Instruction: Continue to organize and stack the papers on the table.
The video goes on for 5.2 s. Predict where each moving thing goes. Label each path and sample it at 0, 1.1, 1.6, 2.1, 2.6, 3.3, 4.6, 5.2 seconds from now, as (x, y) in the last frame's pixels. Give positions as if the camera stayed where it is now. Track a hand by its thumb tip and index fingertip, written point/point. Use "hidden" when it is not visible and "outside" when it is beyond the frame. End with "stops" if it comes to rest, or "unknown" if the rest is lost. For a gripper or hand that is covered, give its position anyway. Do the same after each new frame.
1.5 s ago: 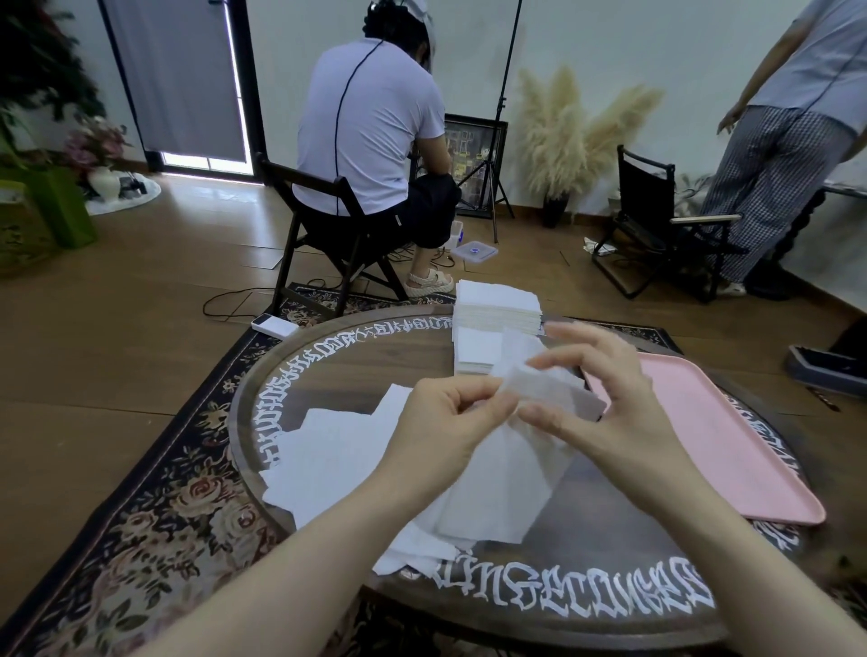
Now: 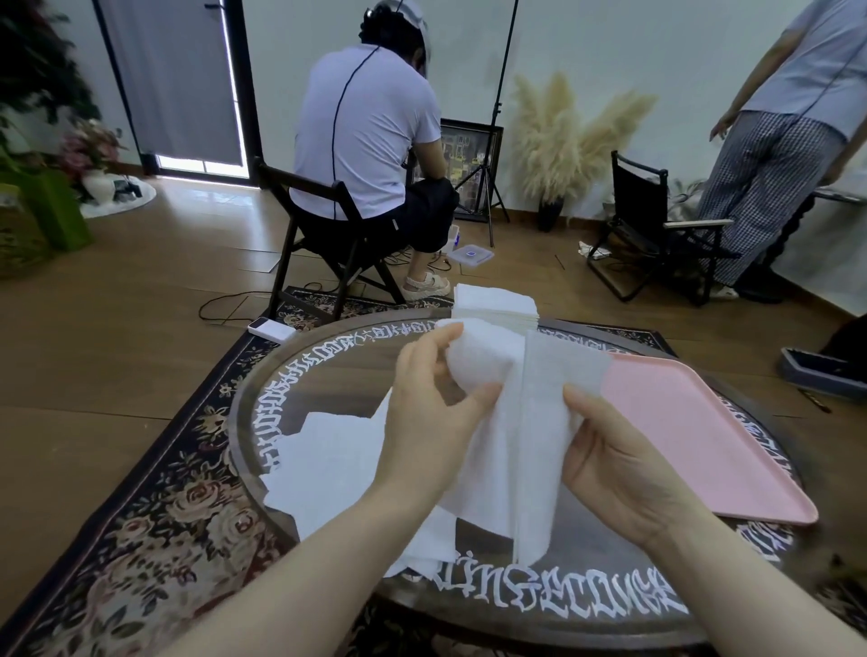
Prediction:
bunch of white paper napkins: (522, 433) (535, 418) (530, 410) (530, 410) (519, 424) (597, 394) (538, 433) (530, 447)
left hand: (496, 382)/(473, 327) (544, 428)/(506, 363) (439, 334)/(424, 393) (383, 305)/(400, 310) (470, 365)/(469, 365) (432, 339)/(449, 354) (525, 395)/(540, 380) (521, 416)/(548, 421)
right hand: (561, 385)/(527, 357) (551, 394)/(514, 371) (573, 377)/(542, 353) (576, 379)/(546, 359) (560, 402)/(528, 374) (629, 363)/(592, 344) (554, 378)/(542, 367) (536, 418)/(548, 391)

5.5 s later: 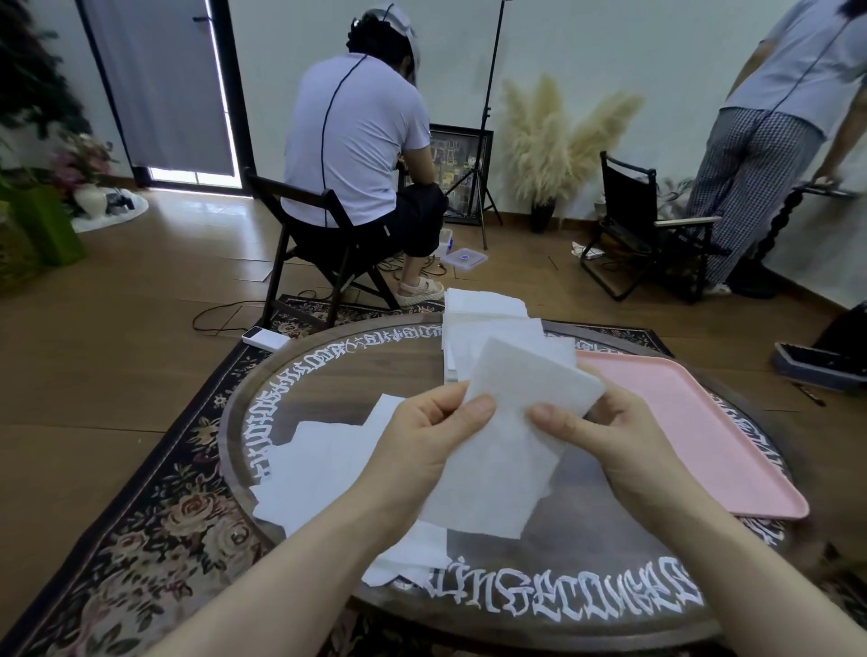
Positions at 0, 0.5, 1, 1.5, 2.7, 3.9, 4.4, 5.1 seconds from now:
bunch of white paper napkins: (508, 436) (512, 420) (508, 416) (539, 420) (524, 436) (500, 420) (493, 418) (511, 440)
left hand: (494, 400)/(514, 402) (467, 388)/(441, 324) (457, 363)/(465, 364) (466, 372)/(466, 380) (484, 372)/(505, 385) (465, 382)/(437, 324) (444, 365)/(468, 375) (469, 378)/(503, 395)
right hand: (536, 420)/(529, 384) (560, 399)/(536, 376) (556, 397)/(549, 370) (584, 376)/(566, 361) (540, 386)/(529, 366) (531, 418)/(514, 393) (536, 417)/(525, 385) (527, 405)/(512, 387)

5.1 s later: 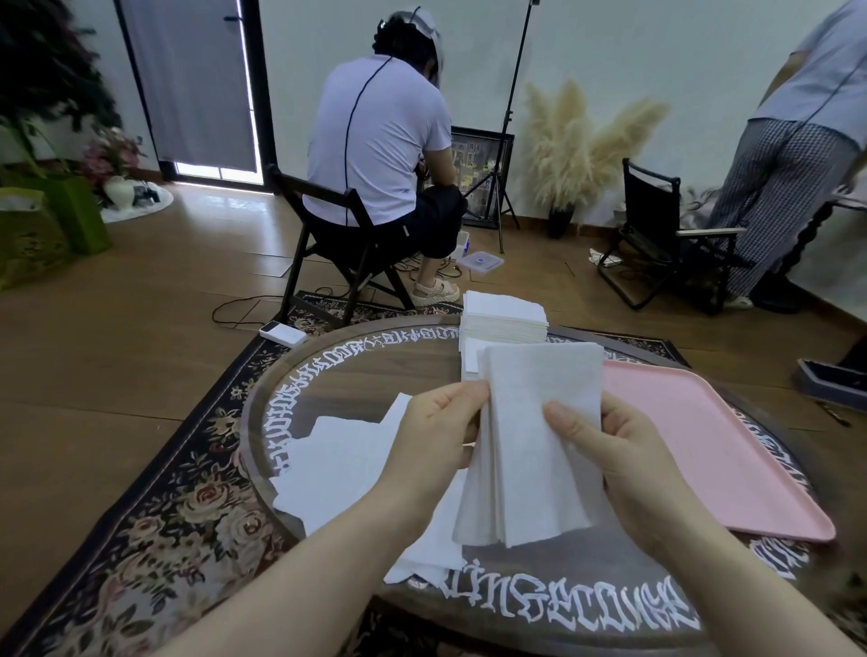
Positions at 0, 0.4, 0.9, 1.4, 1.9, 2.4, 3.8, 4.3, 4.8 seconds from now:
bunch of white paper napkins: (535, 444) (533, 447) (529, 451) (519, 466) (535, 409) (533, 418) (536, 439) (544, 439) (543, 439)
left hand: (494, 381)/(529, 399) (488, 389)/(522, 407) (506, 404)/(518, 404) (522, 437)/(512, 475) (473, 373)/(464, 331) (502, 396)/(503, 381) (484, 382)/(511, 374) (492, 384)/(509, 389) (495, 386)/(507, 381)
right hand: (552, 411)/(536, 392) (548, 414)/(531, 396) (542, 420)/(525, 400) (525, 458)/(530, 430) (584, 396)/(558, 373) (577, 395)/(558, 372) (551, 401)/(532, 380) stops

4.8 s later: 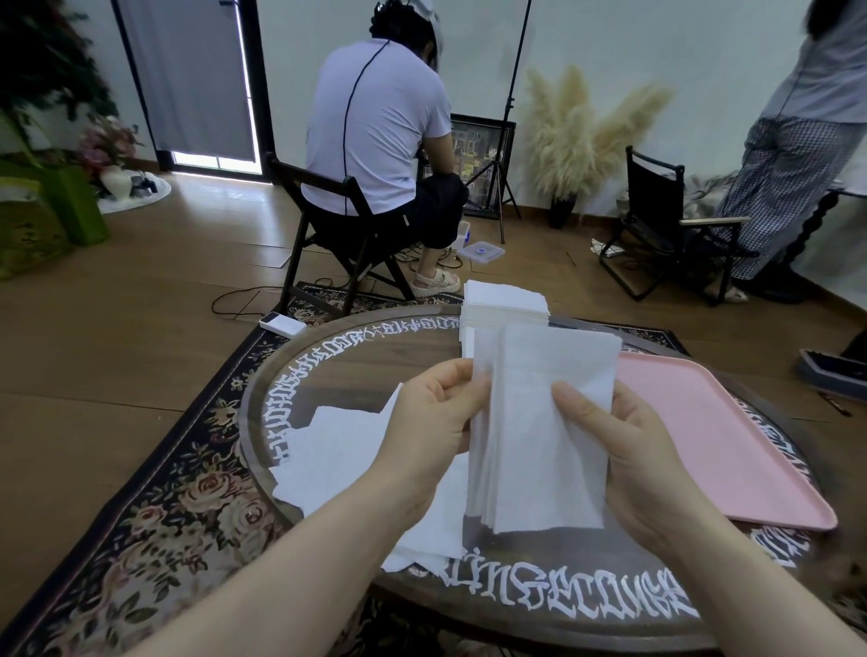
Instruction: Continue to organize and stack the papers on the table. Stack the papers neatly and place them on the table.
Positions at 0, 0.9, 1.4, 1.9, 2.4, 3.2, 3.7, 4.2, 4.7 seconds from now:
bunch of white paper napkins: (545, 428) (541, 429) (537, 431) (480, 405) (443, 431) (492, 365) (508, 346) stops
left hand: (497, 375)/(509, 370) (502, 378)/(529, 374) (511, 391)/(517, 377) (444, 375)/(455, 362) (394, 421)/(390, 425) (441, 355)/(434, 370) (469, 334)/(474, 339) (459, 343)/(453, 330) (457, 343)/(454, 331)
right hand: (559, 393)/(539, 368) (553, 391)/(541, 371) (544, 396)/(535, 372) (498, 455)/(494, 447) (482, 453)/(490, 439) (532, 371)/(536, 379) (548, 347)/(550, 351) (551, 353)/(556, 348) (548, 356)/(551, 350)

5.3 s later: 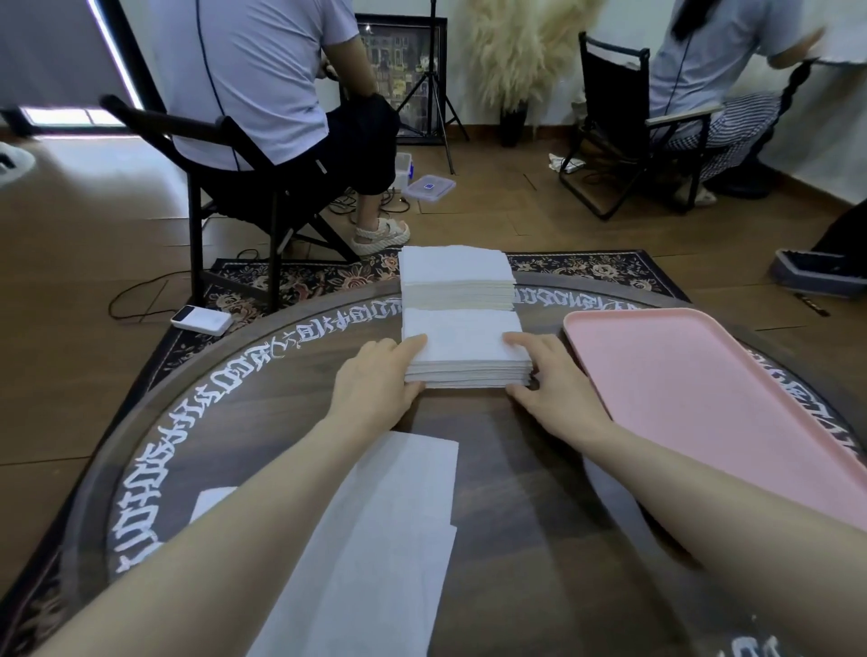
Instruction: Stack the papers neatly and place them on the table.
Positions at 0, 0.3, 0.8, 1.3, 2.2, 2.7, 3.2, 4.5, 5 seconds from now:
bunch of white paper napkins: (379, 528) (379, 528) (437, 498) (483, 484) (510, 445) (488, 427) (497, 434) (494, 401) (473, 421)
loose pile of white paper napkins: (349, 589) (349, 589) (368, 599) (410, 641) hidden hidden hidden hidden hidden
left hand: (422, 375)/(421, 327) (345, 443)/(313, 369) outside/(334, 536) outside/(371, 551) (382, 598)/(309, 477) (412, 515)/(428, 489) (411, 513)/(390, 407) (277, 477)/(323, 474) (302, 480)/(348, 461)
right hand: (510, 384)/(506, 334) (511, 422)/(524, 371) (522, 536)/(518, 524) (540, 533)/(551, 493) (532, 496)/(535, 490) (535, 516)/(506, 469) (524, 498)/(509, 478) (567, 509)/(540, 433) (529, 528)/(515, 443)

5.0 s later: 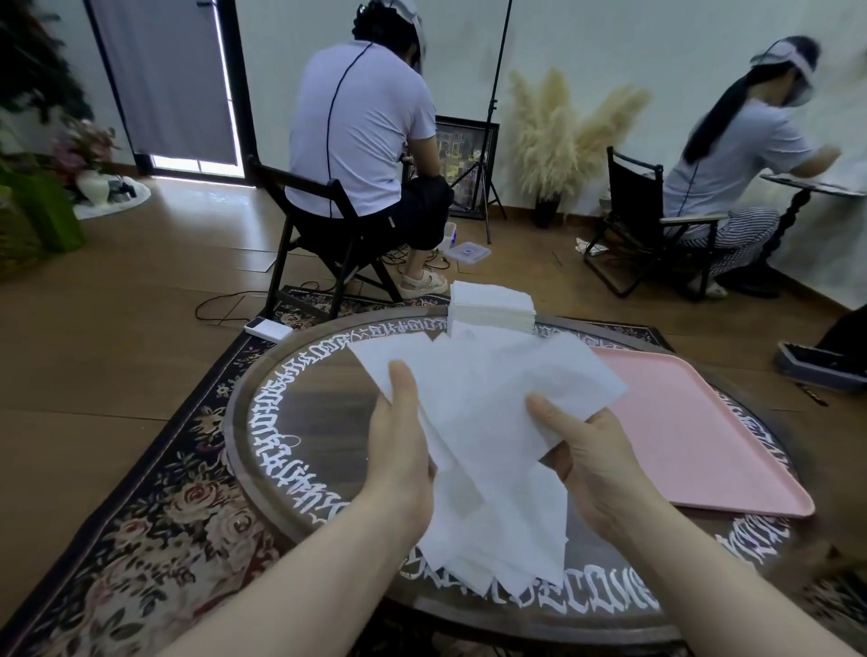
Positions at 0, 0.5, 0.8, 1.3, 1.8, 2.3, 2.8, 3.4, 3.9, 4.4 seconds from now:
bunch of white paper napkins: (494, 400) (497, 413) (505, 403) (523, 375) (497, 396) (484, 390) (480, 411) (480, 422) (481, 414) (452, 409)
left hand: (410, 363)/(431, 364) (425, 367)/(443, 368) (420, 357)/(435, 366) (414, 389)/(434, 396) (446, 389)/(447, 371) (386, 366)/(395, 366) (394, 382)/(395, 377) (432, 384)/(425, 379) (433, 375)/(414, 363) (430, 381)/(402, 347)
right hand: (529, 399)/(526, 369) (551, 391)/(531, 372) (547, 394)/(540, 367) (564, 376)/(559, 340) (571, 372)/(538, 354) (581, 386)/(565, 374) (537, 397)/(529, 388) (528, 419)/(525, 418) (530, 414)/(522, 408) (599, 361)/(579, 359)

